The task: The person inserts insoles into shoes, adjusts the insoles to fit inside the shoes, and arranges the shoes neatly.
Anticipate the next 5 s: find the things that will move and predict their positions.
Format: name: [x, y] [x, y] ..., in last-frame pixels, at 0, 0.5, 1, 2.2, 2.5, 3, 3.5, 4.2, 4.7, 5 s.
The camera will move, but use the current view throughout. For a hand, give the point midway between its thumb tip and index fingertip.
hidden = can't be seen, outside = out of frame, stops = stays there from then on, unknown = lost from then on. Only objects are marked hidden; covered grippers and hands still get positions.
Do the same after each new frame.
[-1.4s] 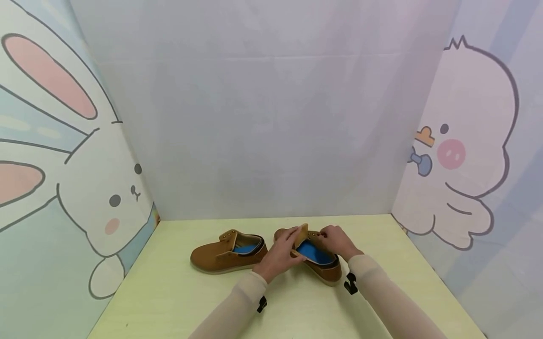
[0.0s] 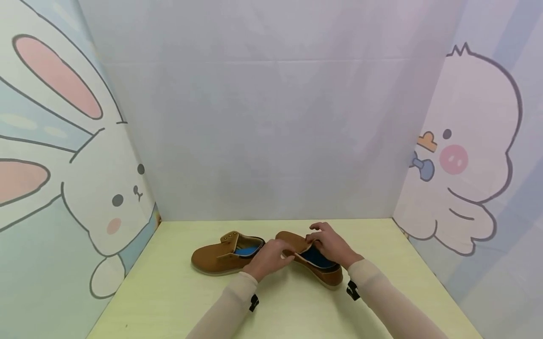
brown leather shoe with blue insole: [311, 259] [311, 259] [311, 259] [310, 253] [311, 254] [312, 254] [311, 254] [312, 256] [314, 255] [314, 240]
left hand: [297, 259] [299, 252] [303, 248] [307, 252] [308, 254] [311, 255] [312, 255] [316, 257] [318, 255] [320, 239]
right hand: [312, 246] [314, 240] [316, 252] [331, 253] [339, 261] [338, 261] [338, 261] [342, 263] [348, 262] [353, 259]

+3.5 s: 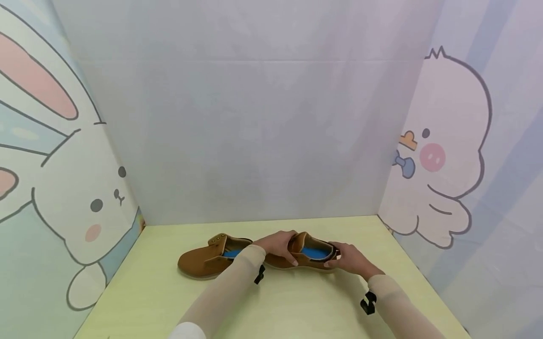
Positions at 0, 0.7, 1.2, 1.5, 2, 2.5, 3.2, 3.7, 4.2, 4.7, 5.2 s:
brown leather shoe with blue insole: [300, 253] [301, 255] [302, 254] [303, 239] [285, 208] [242, 207] [220, 226] [222, 230] stops
left hand: [301, 254] [304, 256] [307, 254] [308, 238] [286, 206] [245, 204] [221, 224] [223, 228] stops
right hand: [326, 259] [330, 261] [335, 259] [341, 256] [338, 261] stops

